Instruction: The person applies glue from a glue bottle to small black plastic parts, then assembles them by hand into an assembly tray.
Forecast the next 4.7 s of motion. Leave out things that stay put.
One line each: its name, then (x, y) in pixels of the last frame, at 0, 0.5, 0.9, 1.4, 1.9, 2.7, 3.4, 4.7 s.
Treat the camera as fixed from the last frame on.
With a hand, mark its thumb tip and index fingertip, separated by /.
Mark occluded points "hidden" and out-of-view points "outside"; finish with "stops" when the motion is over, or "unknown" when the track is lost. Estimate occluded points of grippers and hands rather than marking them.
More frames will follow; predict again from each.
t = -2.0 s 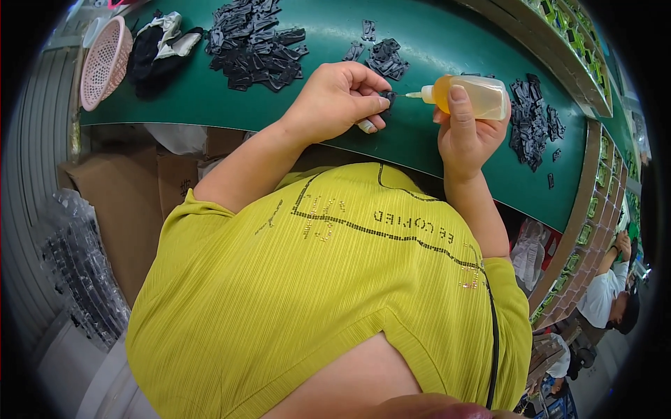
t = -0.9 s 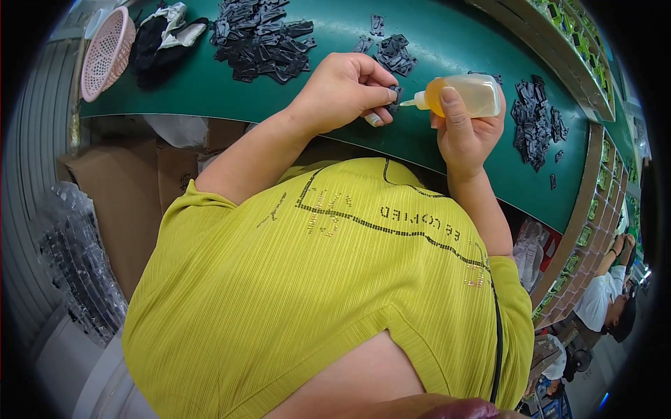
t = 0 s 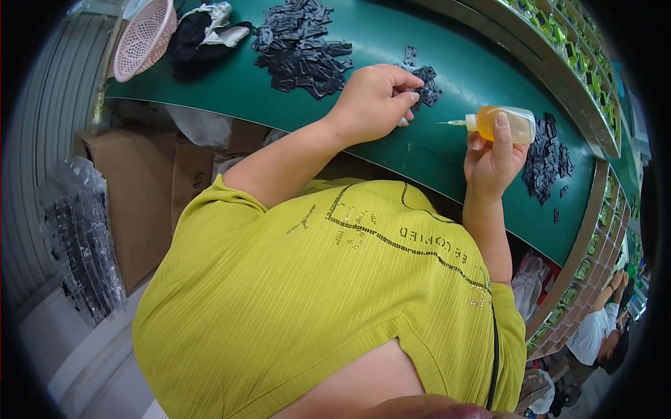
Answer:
glue bottle with amber liquid: (501, 125) (500, 121) (498, 124) (496, 125) (500, 124) (484, 124) (477, 127) (533, 141)
small black plastic part: hidden hidden hidden (352, 40) (398, 83) (407, 106) (413, 125) hidden
left hand: (418, 100)/(419, 89) (345, 61)/(336, 49) (342, 44)/(331, 40) (354, 61)/(344, 56) (398, 88)/(397, 80) unknown
right hand: (500, 119)/(504, 114) (497, 116)/(500, 111) (495, 118)/(497, 114) (493, 119)/(495, 114) (497, 116)/(498, 111) (470, 117)/(484, 110) (465, 124)/(475, 115) (538, 138)/(533, 132)

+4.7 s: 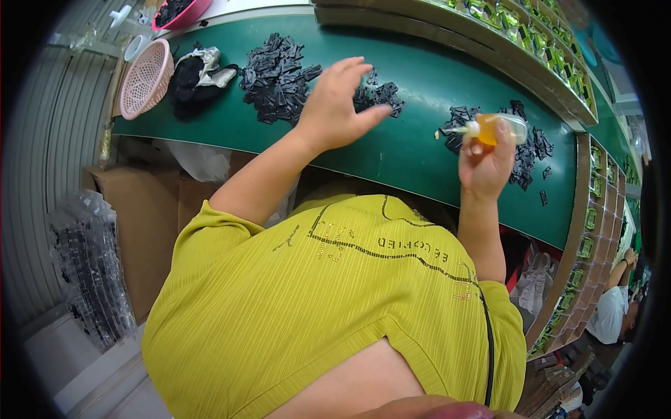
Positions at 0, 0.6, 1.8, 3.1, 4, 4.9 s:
glue bottle with amber liquid: (497, 129) (530, 177) (518, 169) (457, 65) (437, 64) (405, 62)
left hand: (380, 106)/(367, 68) (396, 122)/(396, 103) (384, 127)/(387, 117) (394, 129)/(391, 125) (400, 125)/(399, 113) (353, 68)/(356, 47)
right hand: (501, 125)/(496, 120) (533, 172)/(527, 168) (526, 162)/(523, 148) (457, 70)/(454, 49) (426, 67)/(435, 58) (401, 67)/(407, 42)

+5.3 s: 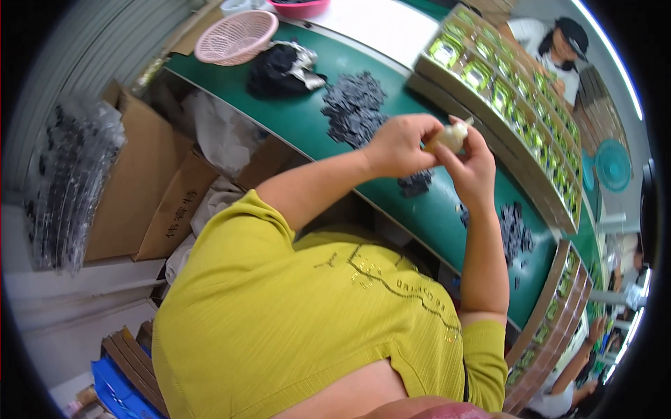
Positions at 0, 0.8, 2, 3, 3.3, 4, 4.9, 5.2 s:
glue bottle with amber liquid: (448, 139) (384, 51) (453, 151) stops
partly filled cardboard tray of green car shells: (550, 325) (550, 325) (550, 325) (538, 358) (540, 346) (538, 340) (554, 310) (559, 307)
left hand: (442, 158)/(439, 140) (389, 58)/(380, 48) (446, 161)/(449, 142) (420, 198)/(419, 200) (406, 197)/(404, 200) (400, 197)/(399, 200) (406, 207)/(401, 205) (367, 219)/(368, 219)
right hand: (439, 147)/(450, 123) (467, 184)/(472, 177) (454, 184)/(456, 179) (533, 296)/(542, 295) (537, 289)/(543, 289) (547, 268)/(549, 270) (550, 271)/(557, 275) (488, 223)/(496, 210)

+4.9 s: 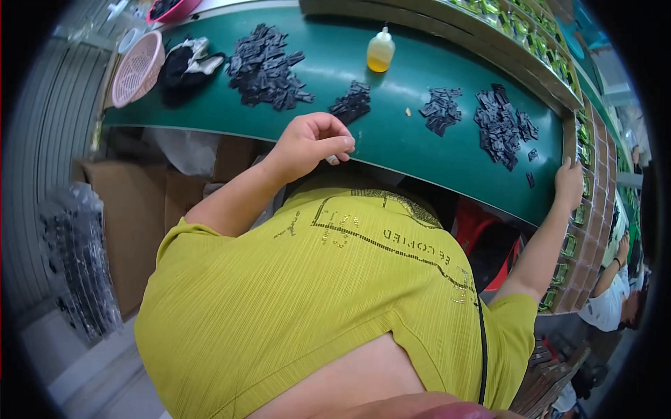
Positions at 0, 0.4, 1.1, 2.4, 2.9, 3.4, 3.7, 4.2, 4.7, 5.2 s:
small bunch of black plastic parts: (351, 102) (351, 102) (321, 142) outside hidden hidden hidden outside stops
small bunch of black plastic parts: (440, 109) (440, 109) (440, 109) (440, 109) (440, 109) (440, 109) (440, 109) (440, 109) (440, 109) (421, 158)
left hand: (349, 140)/(347, 139) (324, 166)/(328, 166) (324, 133)/(352, 130) outside outside outside outside outside (310, 167)/(322, 168) (400, 151)/(418, 170)
right hand: (568, 158)/(577, 162) (463, 121)/(468, 103) (331, 161)/(329, 120) (445, 152)/(441, 138) (448, 165)/(447, 156) (447, 167)/(448, 157) (444, 166)/(446, 155) (435, 154)/(439, 143) (427, 107)/(439, 84) (428, 146)/(422, 134)

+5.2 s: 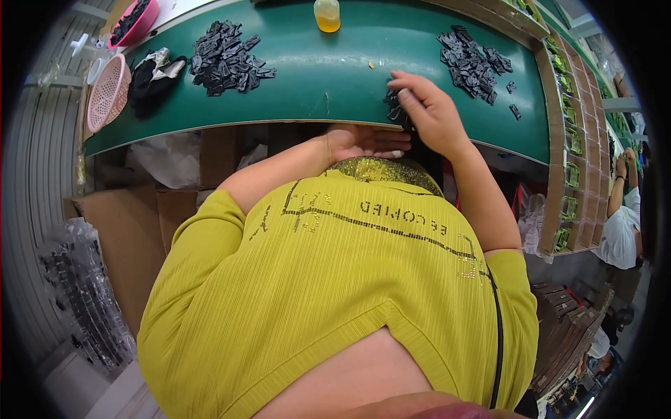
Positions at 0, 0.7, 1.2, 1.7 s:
small bunch of black plastic parts: (397, 105) (371, 123) (364, 139) (235, 151)
left hand: (377, 110)/(400, 126) (366, 95)/(401, 106) (358, 103)/(385, 112) (243, 127)/(254, 135)
right hand: (402, 94)/(394, 84) (406, 88)/(386, 86) (395, 92)/(375, 92) (454, 102)/(443, 98)

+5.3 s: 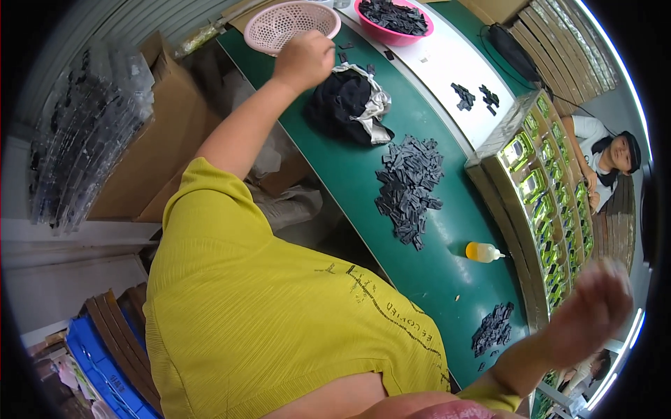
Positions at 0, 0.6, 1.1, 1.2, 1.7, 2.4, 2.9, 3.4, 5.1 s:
small black plastic part: (389, 54) (389, 54) (379, 50) (380, 50) (380, 50) (377, 72) (361, 56) (341, 68) (336, 65)
small black plastic part: (346, 45) (346, 45) hidden hidden hidden (336, 60) (333, 61) (339, 69) (326, 75)
left hand: (330, 51)/(330, 46) (349, 84)/(340, 68) (345, 54)/(345, 49) (344, 52)/(344, 48) (344, 49)/(342, 44) (334, 56)/(335, 57) (330, 66)/(330, 64) (340, 72)/(341, 68) (332, 63)/(334, 63)
right hand: (588, 300)/(598, 276) (390, 57)/(394, 61) (381, 55)/(390, 56) (382, 55)/(390, 57) (383, 59)/(387, 58) (373, 68)/(381, 69) (366, 61)/(366, 58) (352, 71)/(355, 62) (346, 67)/(347, 63)

